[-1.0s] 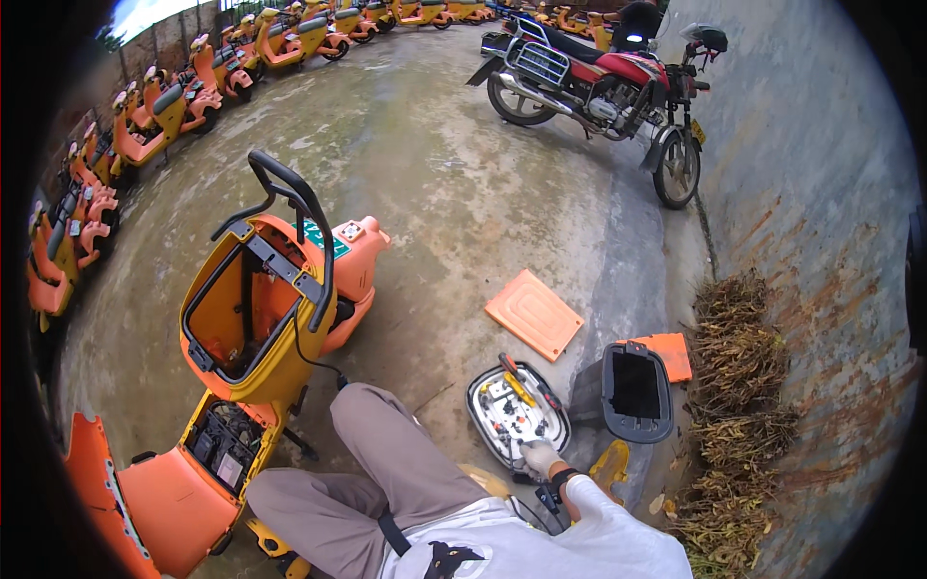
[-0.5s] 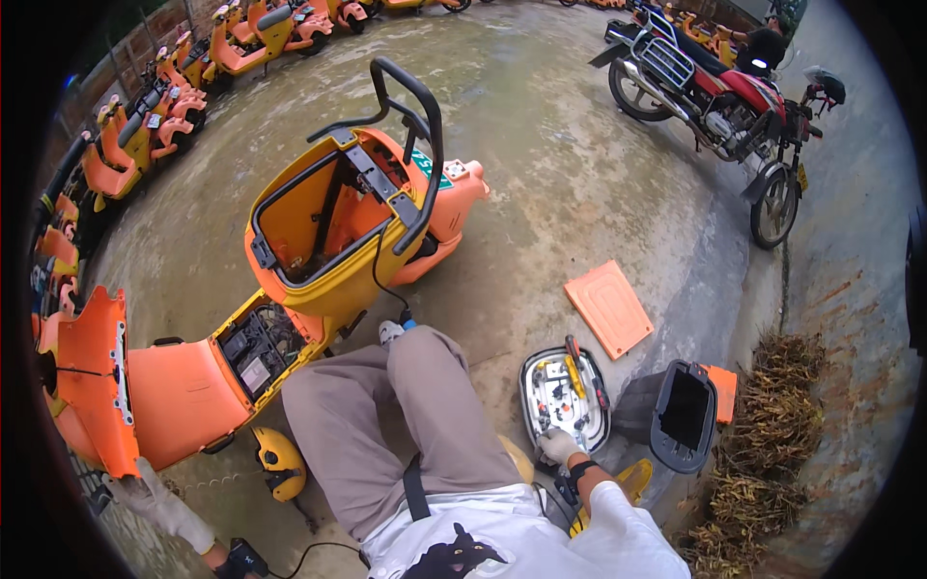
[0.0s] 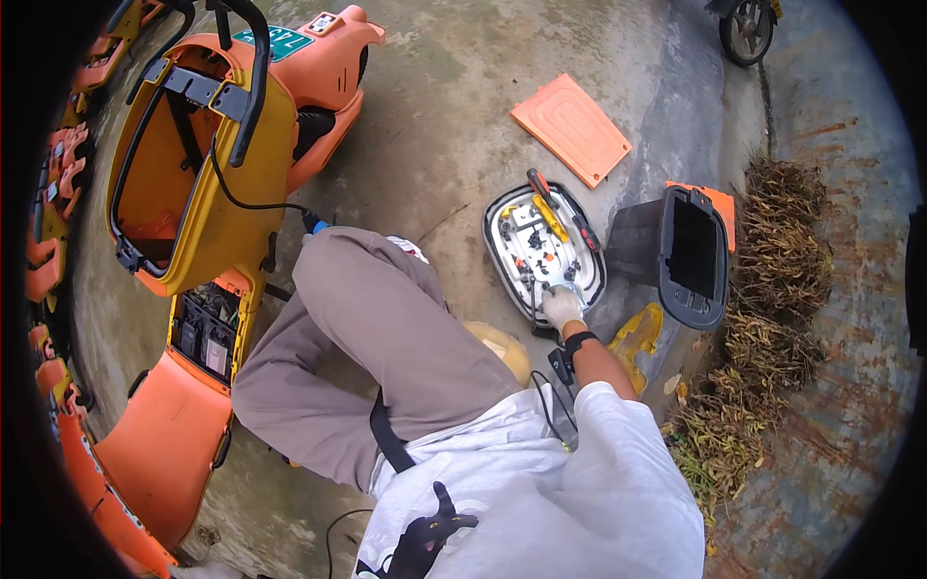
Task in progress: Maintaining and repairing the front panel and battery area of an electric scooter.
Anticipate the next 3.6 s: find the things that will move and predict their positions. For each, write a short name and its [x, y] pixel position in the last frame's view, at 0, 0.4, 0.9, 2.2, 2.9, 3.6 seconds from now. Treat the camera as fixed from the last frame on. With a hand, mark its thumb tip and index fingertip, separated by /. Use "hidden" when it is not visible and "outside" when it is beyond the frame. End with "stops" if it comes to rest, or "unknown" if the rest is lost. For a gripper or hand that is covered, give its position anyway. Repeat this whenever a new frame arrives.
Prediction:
left hand: [161, 566]/[155, 563] [164, 561]/[154, 564] [242, 236]/[167, 274] [148, 491]/[130, 491] [151, 416]/[130, 407] [255, 495]/[254, 490]
right hand: [546, 291]/[550, 293] [551, 288]/[560, 297] [576, 287]/[579, 292] [524, 289]/[533, 288] [509, 293]/[513, 289] [549, 454]/[548, 461]

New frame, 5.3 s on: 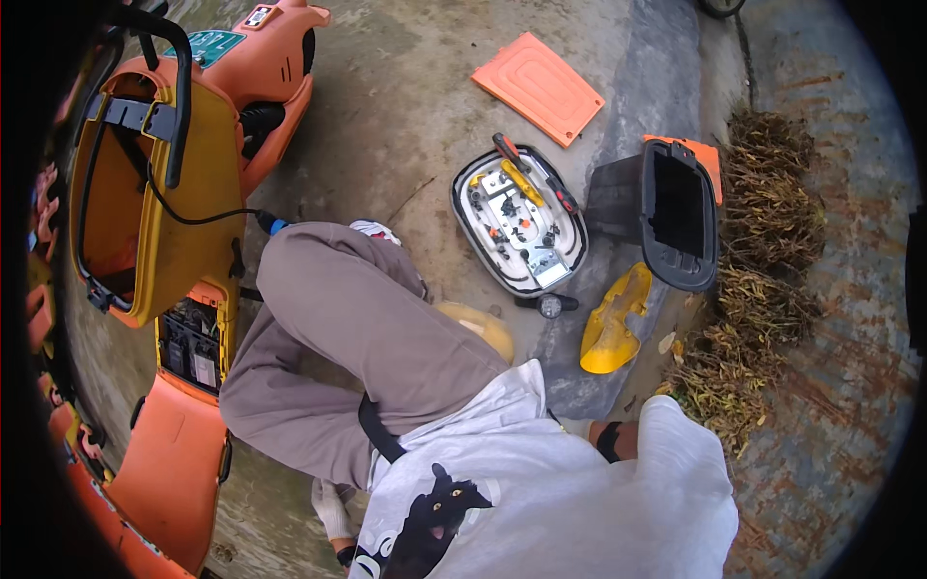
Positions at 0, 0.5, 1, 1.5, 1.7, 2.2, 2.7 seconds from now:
blue and black cordless drill: [549, 304] [549, 304] [549, 304] [548, 309] [548, 311] [540, 289] [256, 337]
left hand: [323, 478]/[323, 472] [312, 478]/[316, 474] [319, 494]/[319, 487] [290, 481]/[288, 476] [242, 479]/[241, 469] [420, 413]/[433, 391] [290, 354]/[299, 303]
right hand: [541, 425]/[539, 424] [547, 281]/[545, 293] [539, 246]/[545, 246] [539, 298]/[547, 279] [544, 323]/[548, 299] [565, 348]/[575, 301] [535, 292]/[539, 262]

